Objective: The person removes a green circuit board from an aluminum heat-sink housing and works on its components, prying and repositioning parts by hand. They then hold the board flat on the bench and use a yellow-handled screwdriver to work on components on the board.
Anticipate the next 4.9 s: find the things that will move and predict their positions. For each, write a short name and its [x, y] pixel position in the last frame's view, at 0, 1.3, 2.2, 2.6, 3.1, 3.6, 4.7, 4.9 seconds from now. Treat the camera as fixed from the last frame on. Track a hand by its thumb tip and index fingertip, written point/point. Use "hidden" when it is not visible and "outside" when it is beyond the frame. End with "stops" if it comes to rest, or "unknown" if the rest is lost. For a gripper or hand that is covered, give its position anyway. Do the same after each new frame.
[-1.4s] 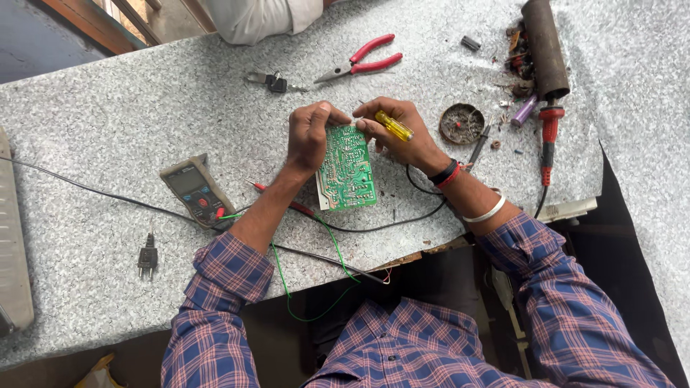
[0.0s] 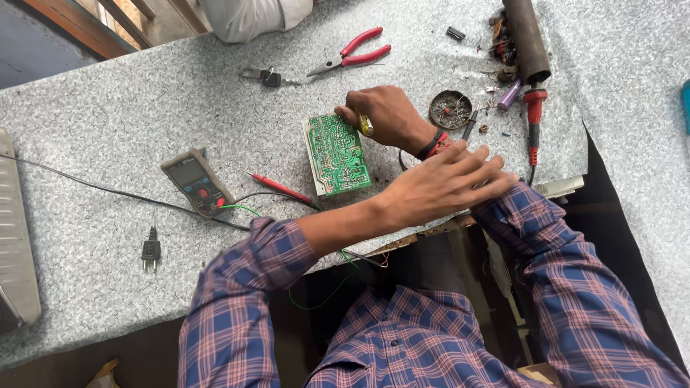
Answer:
green circuit board: [336, 154] [347, 135] [342, 149] [335, 146] [344, 149] stops
yellow-handled screwdriver: [364, 123] [384, 100] [375, 100] [371, 98] [377, 102] stops
left hand: [472, 196]/[504, 169] [361, 90]/[349, 95] [345, 104]/[345, 114] [342, 100]/[339, 114] [352, 104]/[348, 117] [353, 103]/[348, 112] stops
right hand: [339, 111]/[356, 113] [352, 84]/[360, 97] [340, 94]/[348, 106] [341, 103]/[342, 110] [353, 107]/[353, 113] [350, 103]/[357, 110] stops

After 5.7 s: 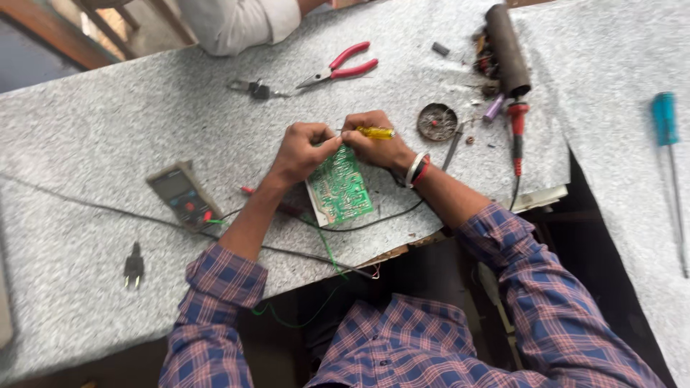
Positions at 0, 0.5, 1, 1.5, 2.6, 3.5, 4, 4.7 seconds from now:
green circuit board: [339, 184] [347, 180] [339, 178] stops
left hand: [342, 140]/[336, 146] [353, 136]/[344, 144] [345, 132]/[336, 142] [352, 130]/[342, 142] [355, 125]/[345, 138] [348, 127]/[340, 136] stops
right hand: [340, 133]/[346, 141] [349, 130]/[353, 139] [344, 129]/[346, 136] [351, 130]/[350, 135] stops

